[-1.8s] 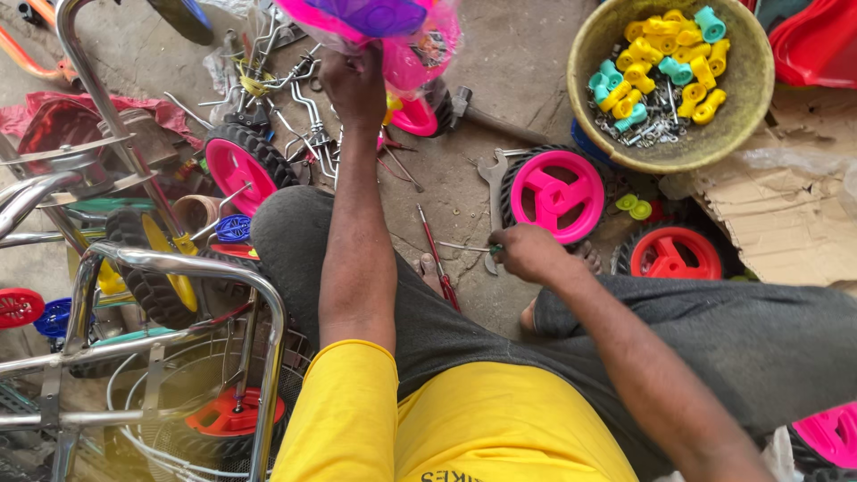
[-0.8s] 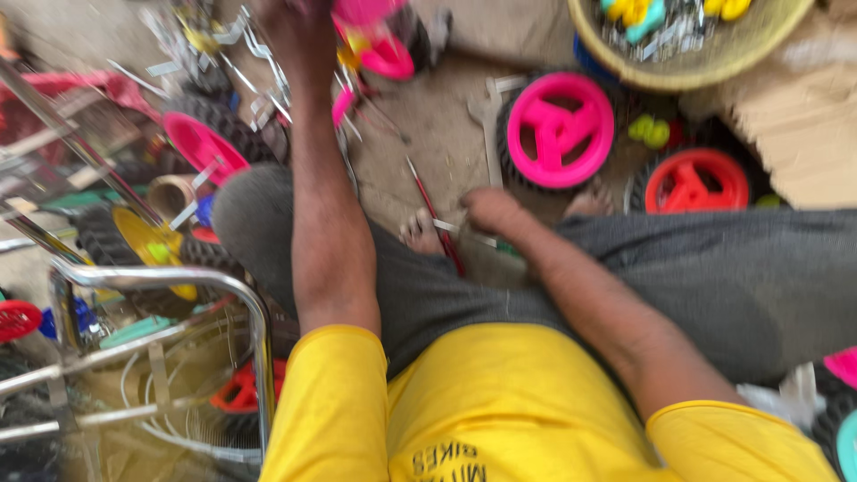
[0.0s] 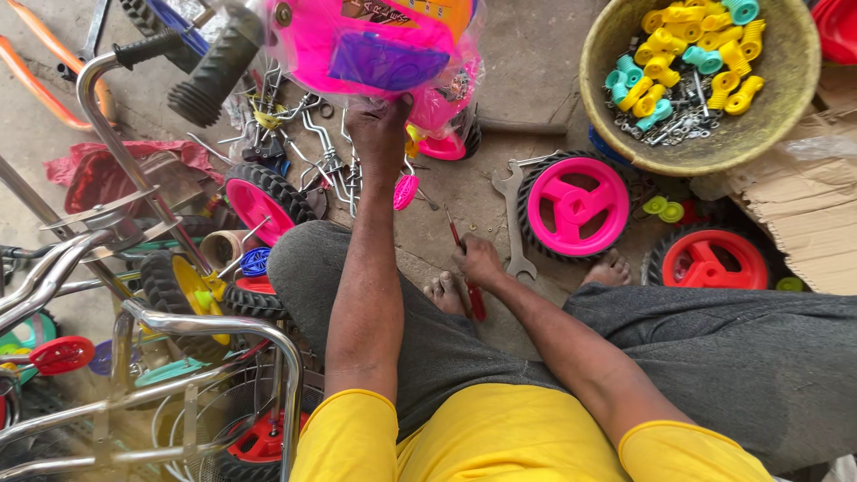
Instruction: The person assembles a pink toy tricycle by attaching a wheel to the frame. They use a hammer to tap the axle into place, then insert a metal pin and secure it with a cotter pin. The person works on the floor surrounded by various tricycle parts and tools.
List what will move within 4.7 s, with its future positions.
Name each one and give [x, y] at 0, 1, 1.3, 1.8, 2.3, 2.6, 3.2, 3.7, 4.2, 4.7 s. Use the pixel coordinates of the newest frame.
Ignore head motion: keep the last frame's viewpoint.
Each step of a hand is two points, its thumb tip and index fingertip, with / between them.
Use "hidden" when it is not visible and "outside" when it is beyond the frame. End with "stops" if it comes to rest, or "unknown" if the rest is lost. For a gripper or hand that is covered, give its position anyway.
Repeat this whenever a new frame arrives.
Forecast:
long red screwdriver: [467, 272] [598, 276] [783, 206] [681, 177] [706, 179] [647, 163] [518, 141] [543, 117] [532, 86] [548, 81]
round blue stool: hidden hidden hidden hidden [526, 338] [538, 363] [511, 326] stops
left hand: [406, 96]/[402, 96] [488, 224]/[488, 208] [547, 376]/[544, 372] [552, 393]/[546, 393] [587, 349]/[580, 348] [592, 311]/[585, 307] [472, 160]/[471, 159] [524, 167]/[525, 164] [525, 148]/[522, 146] [558, 144]/[546, 138]
right hand: [456, 252]/[463, 247] [622, 201]/[611, 196] [772, 199]/[757, 178] [702, 215]/[701, 181] [690, 195]/[685, 159] [645, 187]/[651, 159] [523, 159]/[526, 144] [579, 10]/[561, 24] outside/[528, 24] outside

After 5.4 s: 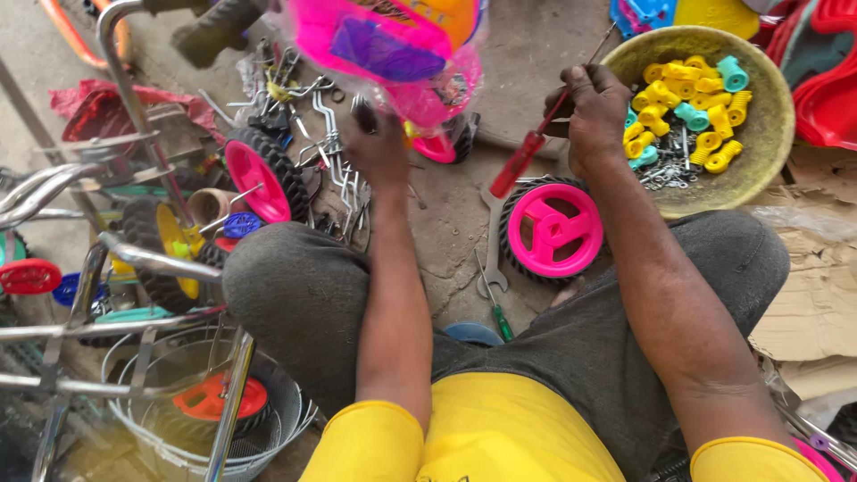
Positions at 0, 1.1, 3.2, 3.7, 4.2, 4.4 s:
pink toy tricycle wrapped in plastic: [391, 47] [476, 2] hidden [589, 134] [595, 122] [601, 123]
long red screwdriver: [544, 130] [585, 198] hidden hidden [482, 101] [478, 102]
left hand: [399, 108]/[387, 107] outside unknown
right hand: [569, 74]/[558, 80] [614, 126]/[602, 134] unknown

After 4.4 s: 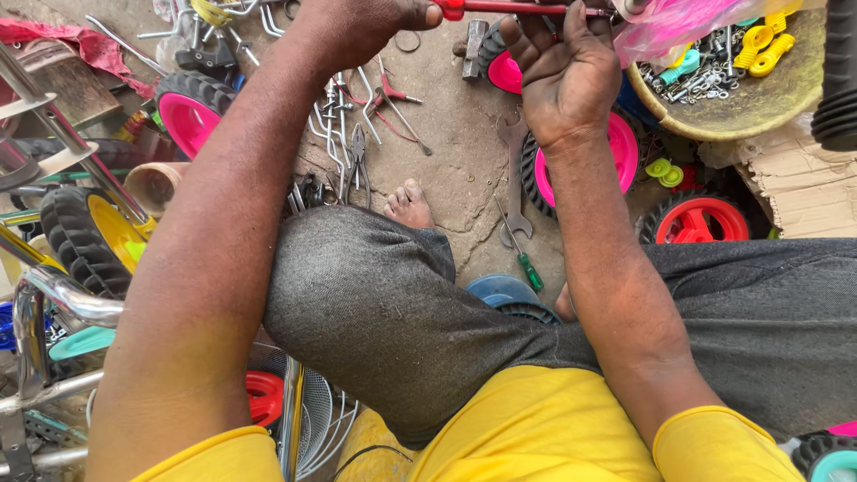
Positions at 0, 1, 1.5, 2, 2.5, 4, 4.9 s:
pink toy tricycle wrapped in plastic: [683, 24] [678, 8] outside [749, 32] [748, 29] outside [659, 3]
long red screwdriver: [509, 8] [493, 8] [495, 15] [563, 24] [553, 29] [440, 32] hidden
left hand: [439, 17]/[426, 9] outside/[444, 2] [488, 15]/outside [526, 8]/[505, 12] [534, 12]/outside outside/[441, 33] outside
right hand: [583, 7]/outside [615, 52]/[667, 38] [632, 64]/[672, 53] [642, 36]/[659, 50] [642, 47]/[666, 51] [645, 85]/[690, 70] [636, 92]/[685, 71]

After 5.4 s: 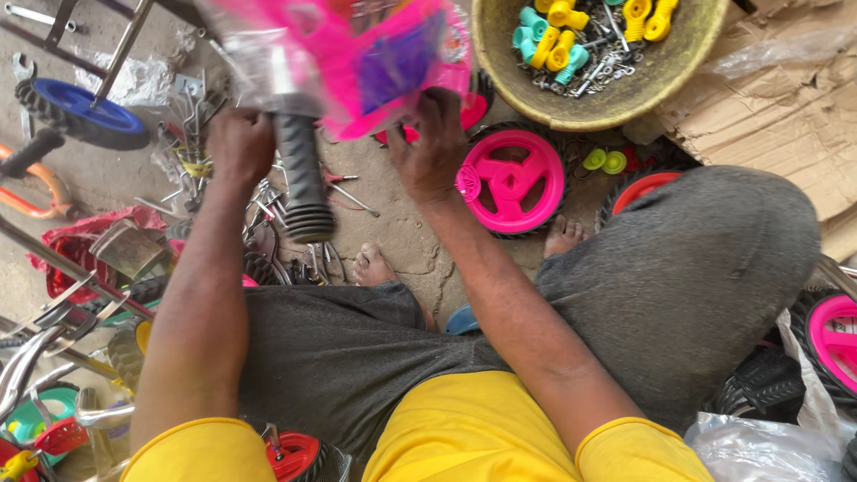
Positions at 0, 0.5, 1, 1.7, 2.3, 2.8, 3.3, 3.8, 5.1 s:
pink toy tricycle wrapped in plastic: [368, 60] [407, 68] [411, 68] [423, 38] [468, 36] [482, 48] [483, 76] [488, 67] [172, 35]
long red screwdriver: hidden [369, 129] [362, 172] stops
left hand: [269, 108]/[268, 120] [325, 167]/[324, 178] [375, 132]/[319, 113] [343, 115]/[300, 113] [387, 100]/[364, 105] [383, 103]/[340, 84] [343, 119]/[360, 103] [378, 122]/[350, 91] [129, 109]/[117, 84]
right hand: [393, 112]/[412, 90] [370, 104]/[425, 70] [464, 15]/[459, 16] outside outside outside/[480, 5] [494, 21]/[489, 25] [476, 40]/[472, 41] [287, 87]/[288, 62]

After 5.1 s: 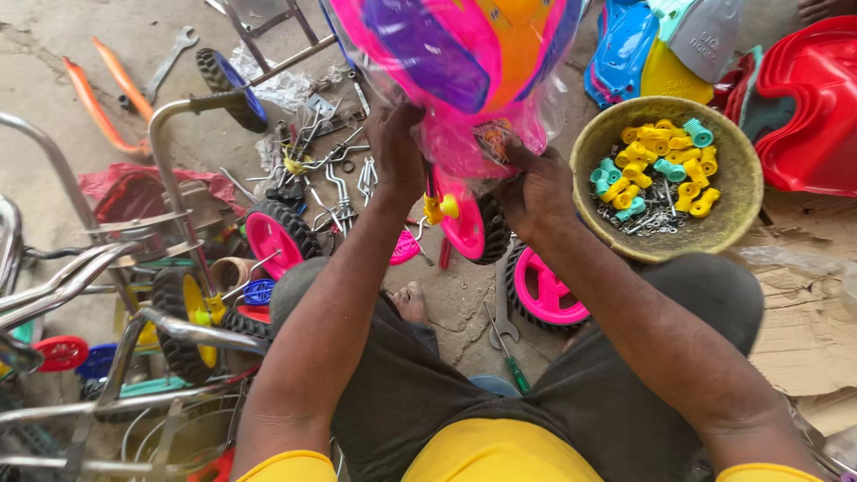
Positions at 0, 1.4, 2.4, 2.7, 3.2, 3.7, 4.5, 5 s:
pink toy tricycle wrapped in plastic: [462, 80] [530, 89] [538, 147] [538, 148] [544, 155] [543, 134] stops
left hand: [418, 103]/[420, 87] [452, 86]/[465, 68] [485, 168]/[489, 156] [479, 176]/[480, 162] [469, 178]/[468, 181] [503, 230]/[501, 231] [443, 287]/[442, 286] [485, 268]/[483, 270]
right hand: [513, 138]/[516, 126] [617, 73]/[601, 64] [497, 187]/[504, 195] [489, 196]/[499, 200] [496, 214]/[502, 201] [531, 253]/[524, 230] [572, 232]/[575, 226] [566, 234]/[566, 224]

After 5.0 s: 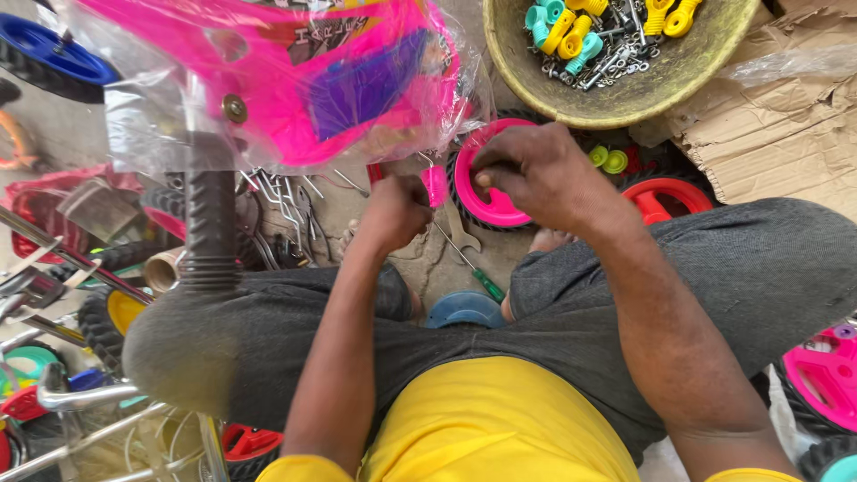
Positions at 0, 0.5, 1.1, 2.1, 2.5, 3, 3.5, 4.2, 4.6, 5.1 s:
pink toy tricycle wrapped in plastic: [321, 80] [321, 80] [321, 80] [321, 80] [321, 80] [321, 80] [322, 103] [328, 106] [354, 117] [363, 86]
small metal bolt: hidden [445, 184] [436, 173] [438, 179] [444, 185] [457, 176] [430, 151] [389, 111] hidden hidden
left hand: [422, 210]/[422, 211] [430, 180]/[434, 165] [418, 172]/[430, 153] [419, 172]/[416, 155] [431, 177]/[428, 157] [424, 179]/[426, 162] [374, 131]/[365, 126] [383, 126]/[378, 127] [418, 131]/[416, 135] [480, 141]/[481, 141]
right hand: [479, 177]/[475, 159] [445, 184]/[441, 172] [447, 180]/[446, 172] [443, 195]/[437, 164] [444, 199]/[442, 169] [465, 173]/[471, 160] [414, 102]/[406, 93] [405, 90]/[402, 90] [513, 23]/[511, 30] [509, 39]/[501, 50]

